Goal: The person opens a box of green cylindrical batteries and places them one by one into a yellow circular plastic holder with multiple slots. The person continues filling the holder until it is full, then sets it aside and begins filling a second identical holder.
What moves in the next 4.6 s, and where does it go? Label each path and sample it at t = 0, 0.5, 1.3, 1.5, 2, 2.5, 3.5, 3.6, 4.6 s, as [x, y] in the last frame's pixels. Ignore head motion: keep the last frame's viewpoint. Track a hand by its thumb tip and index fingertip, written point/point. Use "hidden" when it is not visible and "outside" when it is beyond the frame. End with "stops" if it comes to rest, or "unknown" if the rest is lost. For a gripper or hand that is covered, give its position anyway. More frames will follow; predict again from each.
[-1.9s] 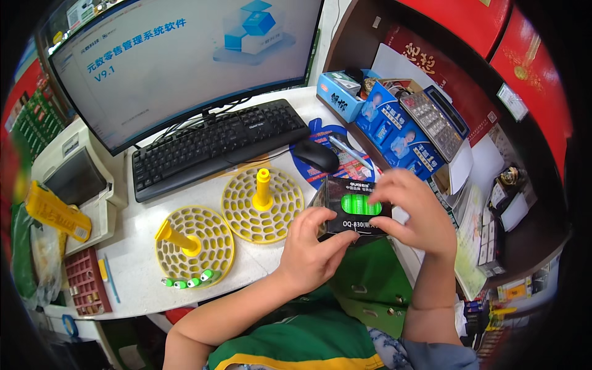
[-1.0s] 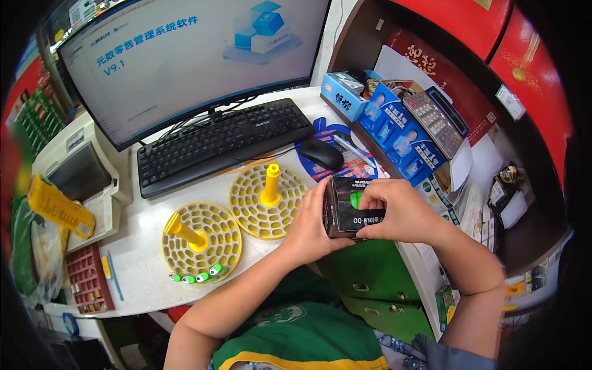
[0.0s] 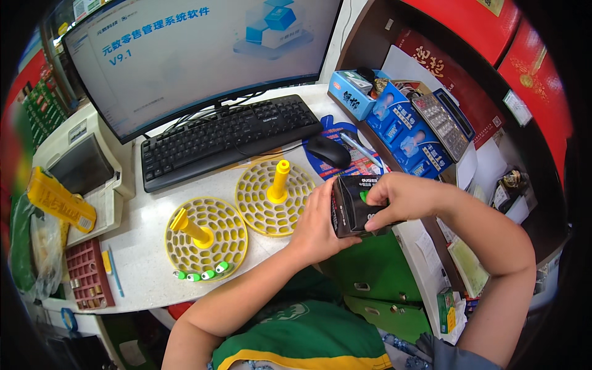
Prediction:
black cardboard box: [361, 205] [363, 205] [317, 282] [307, 289] [279, 293] [207, 291] [309, 232] [307, 232] [293, 263]
yellow slotted holder with round post: [276, 197] [276, 197] [276, 197] [276, 197] [267, 207] [209, 217] [214, 216] stops
yellow slotted holder with split-tip post: [206, 239] [206, 239] [206, 239] [206, 239] [206, 239] [147, 252] [152, 257] stops
tray of green lighters: [364, 197] [372, 204] [325, 258] [311, 269] [281, 261] hidden hidden hidden [308, 263]
left hand: [355, 239]/[333, 176] [352, 239]/[332, 179] [305, 309]/[295, 236] [290, 318]/[288, 254] [259, 324]/[259, 266] [185, 318]/[194, 272] [315, 234]/[289, 197] [324, 248]/[297, 196] [288, 300]/[262, 251]
right hand: [369, 231]/[375, 226] [371, 152]/[373, 118] [387, 205]/[387, 203] [322, 191]/[323, 175] [263, 200]/[271, 191] [199, 214]/[211, 202] [324, 209]/[308, 198] [325, 211]/[308, 198] [340, 269]/[333, 254]

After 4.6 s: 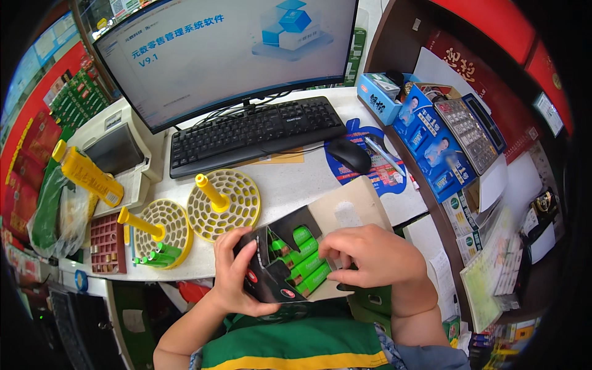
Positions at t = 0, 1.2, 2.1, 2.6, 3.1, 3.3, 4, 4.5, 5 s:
black cardboard box: [287, 259] [303, 212] [293, 217] [308, 186] [320, 173] [308, 173] [296, 167] [281, 183] [266, 224]
tray of green lighters: [302, 261] hidden hidden hidden hidden hidden hidden [333, 176] [312, 192]
left hand: [280, 295]/[255, 241] [313, 222]/[318, 168] [269, 264]/[260, 187] [304, 197]/[294, 122] [331, 181]/[325, 108] [312, 194]/[322, 110] [300, 188]/[309, 116] [256, 211]/[234, 145] [260, 274]/[214, 229]
right hand: [334, 273]/[328, 257] [331, 201]/[321, 190] [323, 228]/[319, 205] [332, 201]/[313, 183] [338, 183]/[306, 172] [349, 199]/[310, 177] [339, 171]/[306, 165] [333, 163]/[313, 160] [313, 178]/[298, 170]

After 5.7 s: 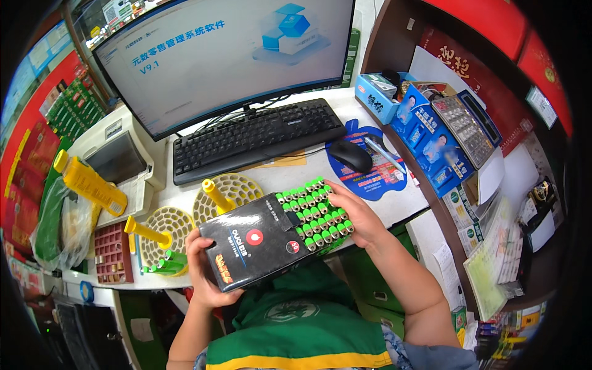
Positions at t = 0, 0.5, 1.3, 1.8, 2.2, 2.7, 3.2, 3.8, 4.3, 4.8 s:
black cardboard box: [252, 242] [226, 255] [121, 250] [304, 125] [379, 125] [364, 124] [352, 137] stops
yellow slotted holder with round post: [228, 207] [228, 207] [228, 207] [228, 207] [228, 207] [228, 207] [228, 207] [203, 168] [368, 110] [391, 120]
yellow slotted holder with split-tip post: [167, 240] [167, 240] [167, 240] [167, 240] [167, 240] [167, 240] [167, 240] [174, 239] [216, 224] [225, 220]
tray of green lighters: [314, 216] [307, 219] [297, 212] stops
left hand: [243, 290]/[207, 241] [219, 306]/[180, 251] [92, 324]/[58, 248] [283, 194]/[231, 116] [355, 119]/[357, 86] [373, 173]/[371, 137] [191, 294]/[181, 295] [194, 278]/[150, 249] [225, 267]/[188, 230] [233, 265]/[196, 225]
right hand: [328, 195]/[318, 182] [333, 191]/[325, 177] [320, 199]/[323, 175] [371, 167]/[426, 96] [400, 165]/[412, 143] [385, 149]/[399, 137] [262, 206]/[255, 177] [213, 143]/[217, 132] [379, 72]/[387, 74] [405, 84]/[417, 86]

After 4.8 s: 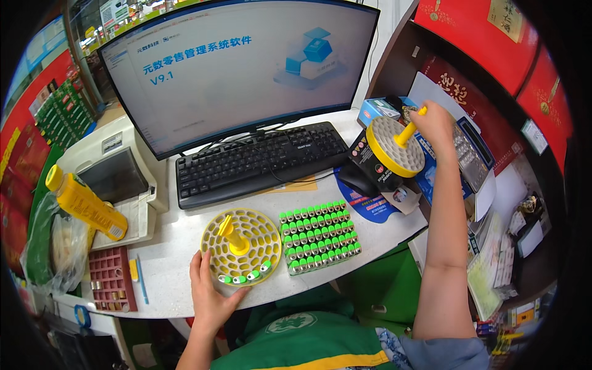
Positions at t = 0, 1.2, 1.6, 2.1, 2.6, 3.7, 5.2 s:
tray of green lighters: [319, 237] [319, 237] [319, 236] [341, 220] [324, 221] [319, 216] [319, 216]
green lighter: hidden hidden hidden hidden hidden [264, 283] [231, 271]
left hand: [246, 290]/[207, 252] [227, 298]/[204, 275] [309, 310]/[298, 278] [323, 255]/[307, 229] [313, 263]/[303, 241] [267, 283]/[262, 264] [236, 272]/[237, 262]
right hand: [412, 112]/[422, 114] [345, 265]/[350, 227] [336, 251]/[328, 203] [361, 239]/[369, 209] [351, 247]/[353, 229] [267, 282]/[258, 268] [239, 271]/[239, 266]

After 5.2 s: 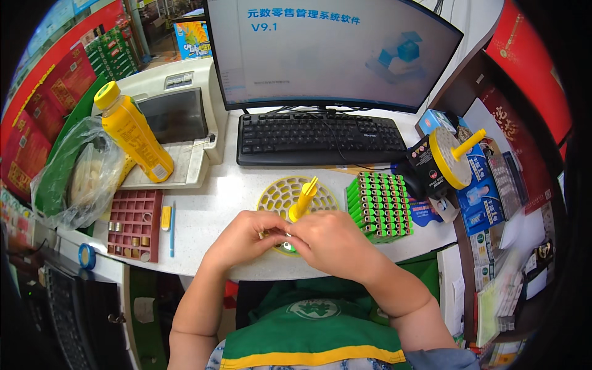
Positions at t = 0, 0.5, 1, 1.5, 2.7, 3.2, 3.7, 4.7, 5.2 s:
green lighter: hidden hidden [368, 231] [344, 212] [307, 243] [305, 243] [309, 236] [318, 222] [316, 228]
left hand: [285, 240]/[290, 230] [279, 230]/[282, 219] [351, 237]/[358, 227] [332, 222]/[335, 211] [299, 248]/[299, 240] [293, 252]/[297, 240] [298, 244]/[302, 234] [288, 245]/[290, 236] [285, 242]/[290, 234]
right hand: [293, 240]/[294, 234] [373, 224]/[372, 210] [368, 238]/[372, 225] [350, 220]/[350, 209] [319, 247]/[321, 241] [318, 246]/[316, 239] [315, 245]/[318, 235] [331, 224]/[323, 208] [331, 230]/[325, 217]

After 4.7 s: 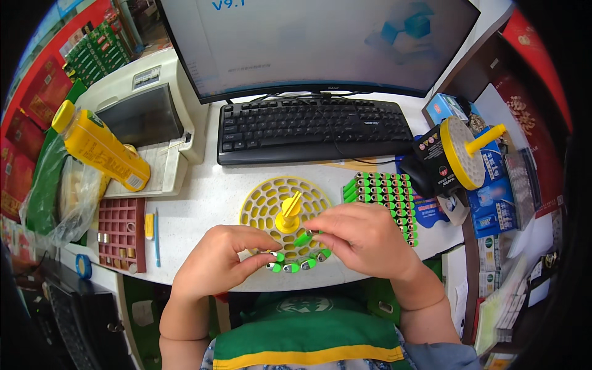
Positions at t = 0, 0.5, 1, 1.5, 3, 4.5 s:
green lighter: [278, 256] [276, 254] [277, 255] [277, 255] hidden [292, 258]
green lighter: [304, 238] [300, 248] [302, 251] [357, 224] [290, 253] [290, 256]
left hand: [272, 260]/[275, 249] [270, 256]/[275, 247] [269, 258]/[273, 247] [267, 257]/[275, 247] [289, 261]/[294, 243] [366, 254]/[371, 246]
right hand: [320, 240]/[310, 223] [318, 250]/[310, 237] [317, 249]/[309, 238] [375, 225]/[373, 210] [309, 260]/[301, 249] [385, 253]/[389, 242]

